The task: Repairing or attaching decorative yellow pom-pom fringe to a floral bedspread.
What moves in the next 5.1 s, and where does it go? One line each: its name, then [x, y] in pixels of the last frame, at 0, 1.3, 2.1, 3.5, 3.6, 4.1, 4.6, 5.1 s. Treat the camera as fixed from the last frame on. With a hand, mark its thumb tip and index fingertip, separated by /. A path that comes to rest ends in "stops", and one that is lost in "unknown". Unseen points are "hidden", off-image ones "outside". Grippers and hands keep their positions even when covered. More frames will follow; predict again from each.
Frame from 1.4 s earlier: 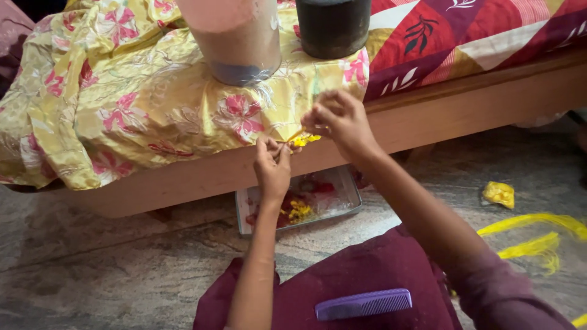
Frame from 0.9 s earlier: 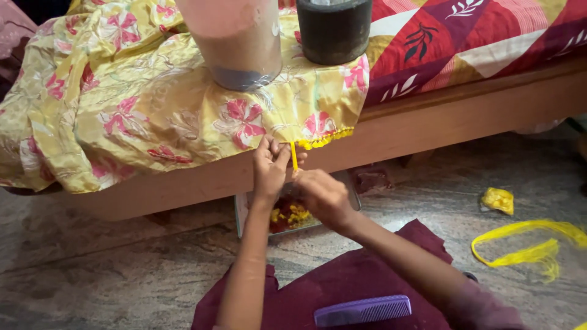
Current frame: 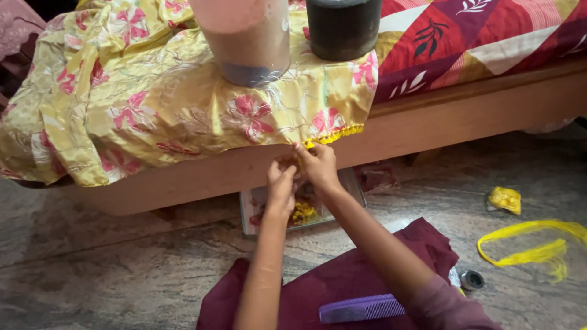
purple comb: [363, 309] [363, 309] [347, 163] [339, 169] [337, 169] [344, 243] [342, 313] [342, 313]
short yellow thread tassel: [301, 149] [297, 145] [295, 153] [291, 145] [290, 144] [289, 156] [296, 157] [300, 149]
left hand: [294, 162]/[292, 150] [289, 142]/[294, 144] [287, 138]/[293, 141] [286, 142]/[287, 150] [286, 142]/[287, 150] [287, 145]/[293, 146] [294, 154]/[298, 151] [291, 148]/[296, 153]
right hand: [296, 144]/[296, 155] [294, 150]/[290, 152] [346, 167]/[339, 160] [335, 159]/[323, 155] [336, 160]/[321, 156] [342, 236]/[337, 230] [299, 147]/[295, 149] [295, 154]/[288, 155]

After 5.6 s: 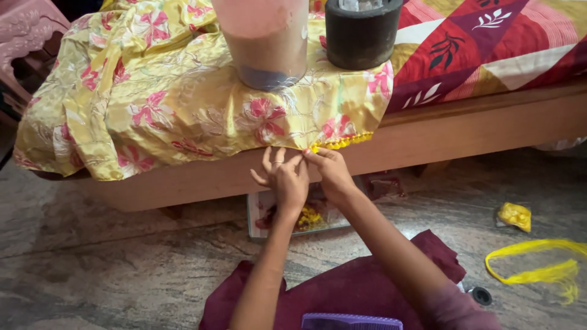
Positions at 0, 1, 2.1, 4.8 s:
short yellow thread tassel: [312, 150] [311, 152] [308, 160] [298, 149]
left hand: [307, 159]/[303, 155] [307, 154]/[307, 153] [307, 152]/[306, 153] [293, 150]/[291, 148]
right hand: [308, 153]/[303, 153] [307, 161]/[300, 165] [316, 97]/[311, 88] outside

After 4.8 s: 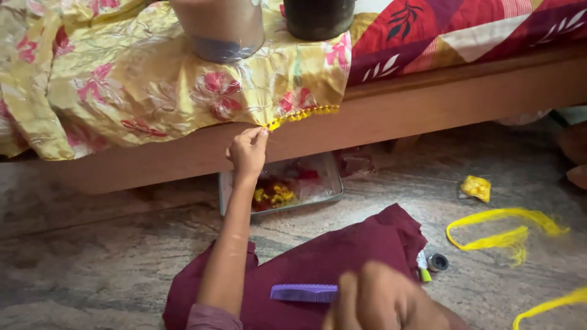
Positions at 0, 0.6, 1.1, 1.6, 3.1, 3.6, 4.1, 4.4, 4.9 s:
short yellow thread tassel: [270, 128] [272, 128] [274, 126] [276, 128] [277, 143] [278, 132] stops
needle with thin thread: hidden [400, 274] [381, 278] [352, 285] hidden hidden hidden hidden hidden
left hand: [264, 130]/[262, 128] [267, 129]/[265, 128] [269, 129]/[267, 129] [270, 130]/[268, 129] [280, 132]/[284, 130] [279, 134]/[280, 134] [276, 133]/[275, 132] [277, 133]/[280, 132] [274, 133]/[271, 133]
right hand: outside [389, 237]/[384, 238] [479, 209]/[472, 212] outside [288, 129]/[285, 129] [251, 118]/[253, 115] [287, 131]/[281, 127] [286, 135]/[282, 129] [253, 118]/[255, 118]

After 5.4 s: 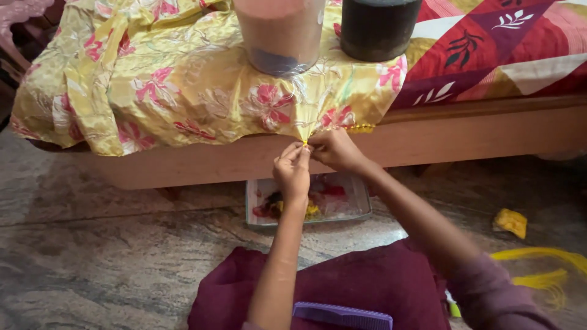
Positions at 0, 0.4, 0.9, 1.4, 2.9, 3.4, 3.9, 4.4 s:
short yellow thread tassel: [305, 145] [305, 142] [304, 142] [303, 142] [311, 138] [317, 136] [314, 147] hidden
left hand: [305, 148]/[306, 146] [305, 147]/[301, 145] [299, 146]/[296, 145] [303, 146]/[306, 145] [311, 143]/[312, 143] [314, 143]/[315, 134] [308, 135]/[307, 134] [309, 138]/[305, 136]
right hand: [309, 151]/[306, 144] [324, 157]/[310, 147] [281, 136]/[282, 132] [312, 148]/[308, 142] [321, 138]/[317, 136] [319, 135]/[316, 138] [315, 141]/[316, 140] [316, 137]/[313, 132]

